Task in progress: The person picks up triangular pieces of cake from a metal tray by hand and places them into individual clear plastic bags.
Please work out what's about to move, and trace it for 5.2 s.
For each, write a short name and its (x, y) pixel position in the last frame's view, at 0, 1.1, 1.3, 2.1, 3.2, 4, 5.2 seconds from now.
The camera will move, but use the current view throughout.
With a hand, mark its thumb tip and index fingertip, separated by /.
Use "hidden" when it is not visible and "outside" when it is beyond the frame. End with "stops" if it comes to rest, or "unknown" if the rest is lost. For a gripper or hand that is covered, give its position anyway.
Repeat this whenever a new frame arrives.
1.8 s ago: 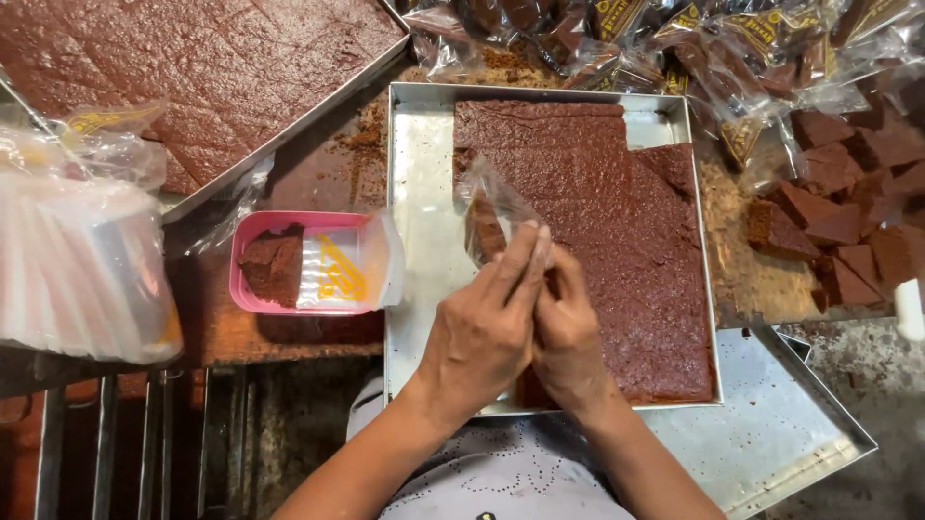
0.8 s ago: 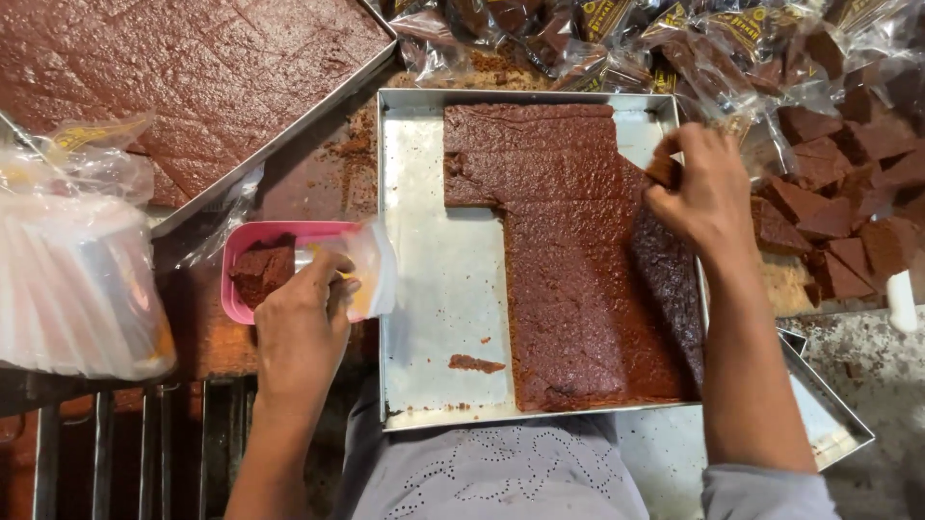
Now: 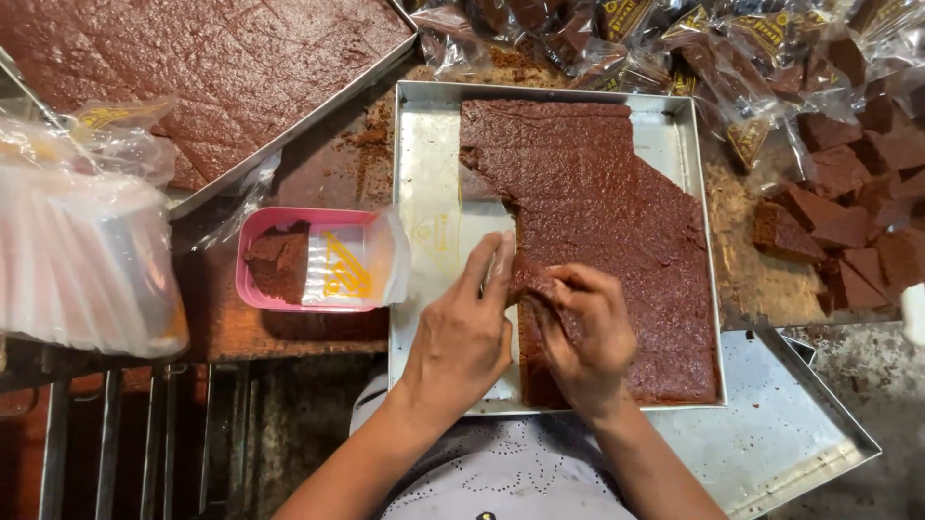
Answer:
triangular cake piece: (656, 185) (656, 185) (659, 185) (564, 247) (550, 269) hidden hidden
triangular cake piece: (684, 220) (684, 220) (684, 220) (684, 220) (684, 220) (698, 195) (501, 243)
clear plastic bag: (354, 263) (359, 256) (369, 259) (360, 259) (540, 252) hidden hidden
clear plastic bag: hidden hidden hidden hidden (356, 260) (363, 257) (498, 221)
left hand: (481, 316)/(512, 233) (365, 283)/(374, 221) (373, 274)/(359, 266) (361, 300)/(388, 262) (510, 294)/(516, 260) (356, 286)/(369, 259) (519, 315)/(551, 233)
right hand: (534, 299)/(556, 294) (769, 127)/(771, 113) (644, 175)/(668, 178) (595, 252)/(576, 228) (571, 266)/(558, 241) (677, 210)/(697, 189) (525, 303)/(530, 291)

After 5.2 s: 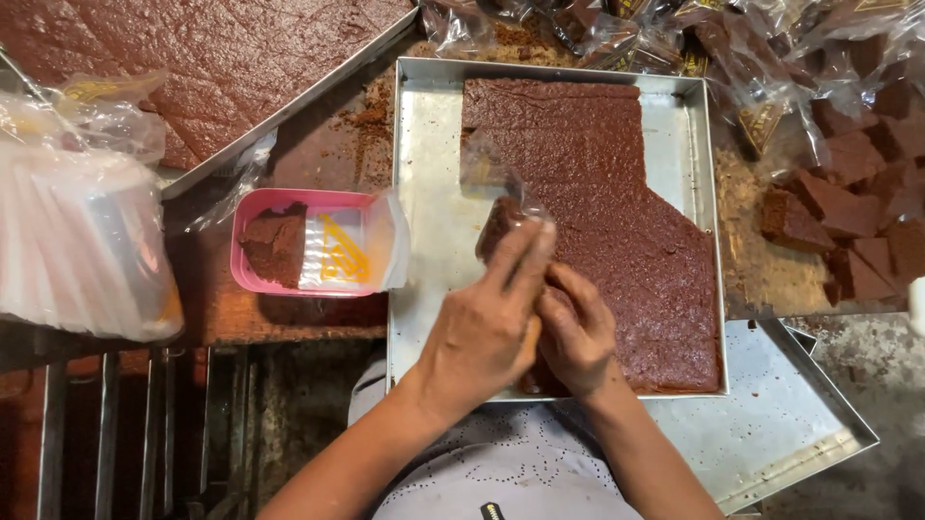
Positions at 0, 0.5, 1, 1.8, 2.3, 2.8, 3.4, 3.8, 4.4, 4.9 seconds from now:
triangular cake piece: (503, 228) (645, 219) hidden hidden hidden hidden hidden hidden hidden hidden
triangular cake piece: (669, 218) (668, 206) (667, 198) (520, 277) (507, 243) hidden hidden hidden hidden hidden
triangular cake piece: (695, 253) (695, 253) (695, 253) (695, 253) (695, 253) (695, 253) (681, 228) (548, 288) (498, 248) hidden
clear plastic bag: (500, 205) (657, 210) hidden hidden hidden hidden hidden hidden hidden hidden
clear plastic bag: (351, 248) (351, 248) (377, 239) (361, 235) (458, 223) (827, 77) hidden hidden hidden hidden
clear plastic bag: hidden hidden hidden hidden (350, 245) (372, 236) (366, 241) (455, 224) (509, 247) hidden
left hand: (520, 303)/(555, 219) (435, 261)/(451, 212) (379, 241)/(358, 236) (365, 271)/(393, 234) (500, 293)/(530, 252) (395, 255)/(387, 187) (354, 286)/(373, 232) (484, 291)/(511, 213) (519, 303)/(562, 243) (346, 264)/(365, 231)
right hand: (526, 291)/(532, 279) (691, 206)/(683, 203) (655, 214)/(678, 207) (543, 307)/(527, 255) (526, 269)/(544, 238) (800, 135)/(831, 87) (673, 244)/(698, 218) (546, 313)/(564, 279) (567, 308)/(560, 295) (655, 285)/(669, 273)

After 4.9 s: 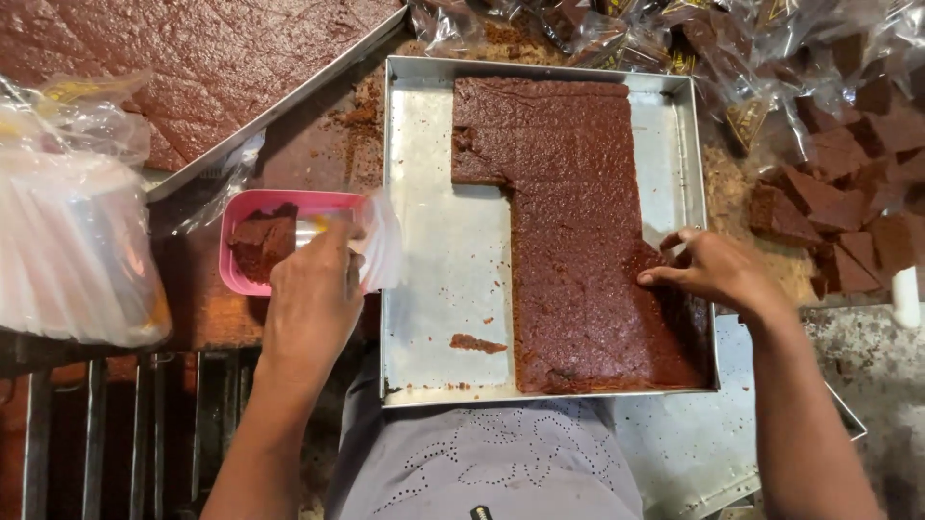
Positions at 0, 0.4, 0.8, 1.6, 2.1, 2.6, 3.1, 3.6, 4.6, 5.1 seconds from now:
triangular cake piece: (662, 266) (641, 223) (499, 302) hidden hidden hidden hidden hidden hidden hidden
triangular cake piece: (613, 100) (613, 100) (613, 100) (613, 100) (619, 92) (529, 268) (515, 250) (477, 229) hidden hidden
triangular cake piece: (591, 117) (591, 117) (591, 117) (591, 117) (591, 117) (591, 117) (591, 117) (591, 117) (589, 97) (494, 277)
clear plastic bag: (354, 241) (350, 246) (418, 232) hidden hidden hidden hidden hidden hidden hidden
clear plastic bag: hidden hidden (336, 249) (353, 238) (346, 235) (398, 226) (442, 229) (481, 221) hidden hidden
clear plastic bag: hidden hidden hidden hidden hidden (333, 246) (333, 246) (333, 246) (346, 243) (401, 223)
left hand: (338, 266)/(357, 232) (341, 278)/(362, 244) (447, 292)/(462, 219) (375, 261)/(361, 191) (367, 265)/(352, 239) (437, 275)/(443, 202) (480, 289)/(517, 218) (500, 297)/(546, 235) (357, 266)/(360, 238) (437, 286)/(451, 216)
right hand: (647, 283)/(660, 271) (640, 251)/(656, 210) (519, 318)/(501, 280) (704, 72)/(708, 78) (630, 89)/(640, 85) (540, 302)/(547, 234) (543, 279)/(552, 265) (500, 306)/(512, 281) (581, 108)/(605, 109) (503, 304)/(494, 257)

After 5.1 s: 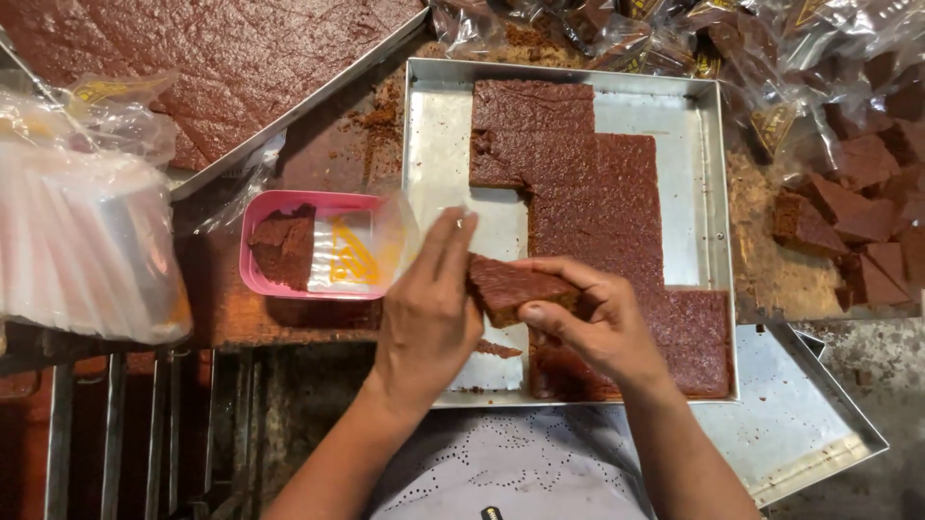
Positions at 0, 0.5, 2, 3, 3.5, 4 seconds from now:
triangular cake piece: (516, 286) (488, 236) hidden hidden hidden hidden
triangular cake piece: (639, 153) (639, 153) (580, 258) hidden hidden hidden
triangular cake piece: (617, 170) (617, 170) (617, 170) (617, 170) (635, 153) (573, 242)
clear plastic bag: (426, 231) (474, 236) hidden hidden hidden hidden
clear plastic bag: (356, 251) (356, 251) (380, 236) hidden hidden hidden
left hand: (459, 294)/(475, 224) (525, 303)/(558, 260) (437, 275)/(447, 233) (400, 256)/(391, 200) (397, 263)/(378, 249) (375, 265)/(398, 246)
right hand: (525, 314)/(516, 265) (527, 249)/(548, 217) (606, 244)/(610, 235) (763, 111)/(788, 82) (608, 178)/(644, 153) (601, 275)/(583, 225)

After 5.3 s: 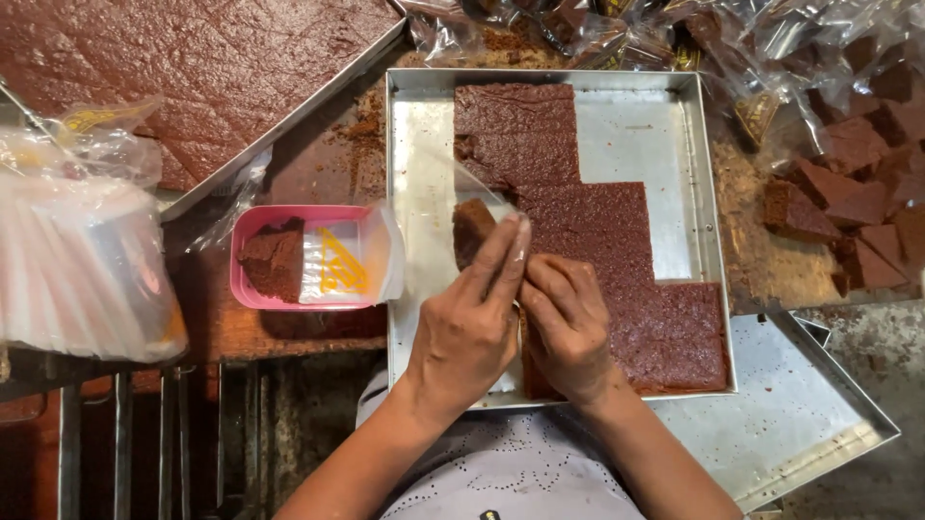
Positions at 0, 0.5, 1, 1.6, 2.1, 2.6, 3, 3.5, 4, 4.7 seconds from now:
triangular cake piece: (474, 231) (480, 213) (585, 222) hidden hidden hidden hidden hidden hidden hidden
triangular cake piece: (624, 201) (624, 201) (615, 195) (607, 189) (587, 243) (527, 264) (477, 209) hidden hidden hidden
triangular cake piece: (603, 220) (603, 220) (603, 220) (603, 220) (603, 220) (603, 220) (603, 220) (603, 220) (608, 213) (499, 308)
clear plastic bag: (460, 202) (493, 212) (588, 223) hidden hidden hidden hidden hidden hidden hidden
clear plastic bag: (348, 260) (348, 260) (359, 239) (362, 251) (362, 246) (461, 233) (491, 211) hidden hidden hidden
clear plastic bag: hidden hidden hidden hidden hidden (346, 257) (346, 257) (358, 251) (361, 254) (419, 224)
left hand: (501, 293)/(534, 226) (522, 298)/(544, 268) (412, 254)/(386, 210) (378, 270)/(356, 264) (379, 268)/(398, 236) (487, 298)/(514, 218) (538, 293)/(579, 257) (384, 270)/(366, 204) (376, 260)/(360, 258) (447, 297)/(463, 228)
right hand: (513, 292)/(509, 282) (497, 285)/(476, 246) (629, 195)/(601, 188) (608, 214)/(622, 196) (611, 255)/(599, 213) (519, 280)/(542, 283) (525, 275)/(528, 250) (807, 112)/(785, 111) (584, 241)/(609, 214) (524, 327)/(509, 285)

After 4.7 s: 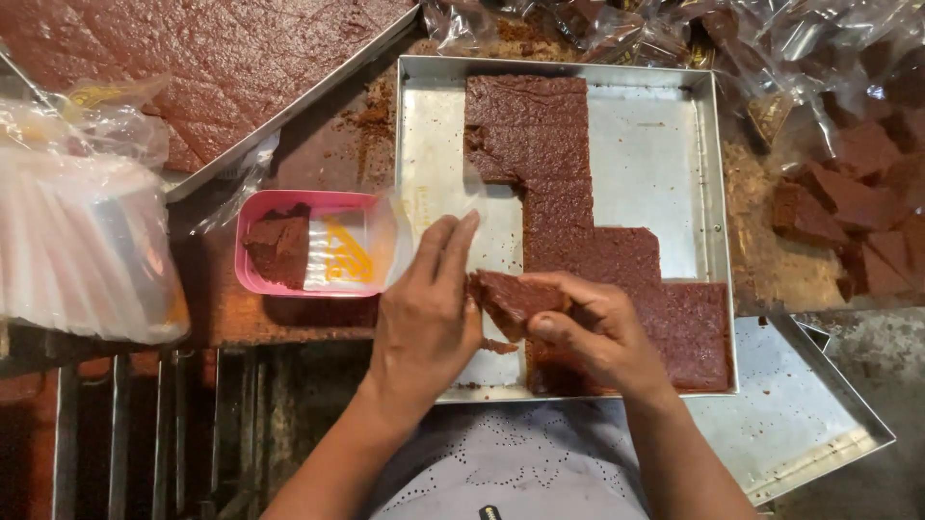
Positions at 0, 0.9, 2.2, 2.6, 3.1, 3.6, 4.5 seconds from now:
triangular cake piece: (640, 247) (640, 244) (497, 217) (643, 192) hidden hidden hidden
triangular cake piece: (568, 94) (568, 94) (568, 94) (568, 94) (559, 85) (604, 202) (549, 217)
clear plastic bag: (353, 251) (368, 239) (503, 206) (658, 183) hidden hidden hidden
clear plastic bag: hidden hidden (348, 248) (348, 248) (366, 239) (363, 232) (552, 199)
left hand: (457, 289)/(477, 219) (372, 264)/(376, 226) (531, 293)/(570, 233) (441, 261)/(488, 214) (368, 255)/(364, 250) (385, 261)/(414, 222) (501, 268)/(532, 219)
right hand: (534, 321)/(519, 279) (636, 233)/(645, 203) (530, 280)/(532, 273) (684, 192)/(698, 178) (549, 77)/(570, 91) (626, 196)/(629, 137) (569, 201)/(564, 205)

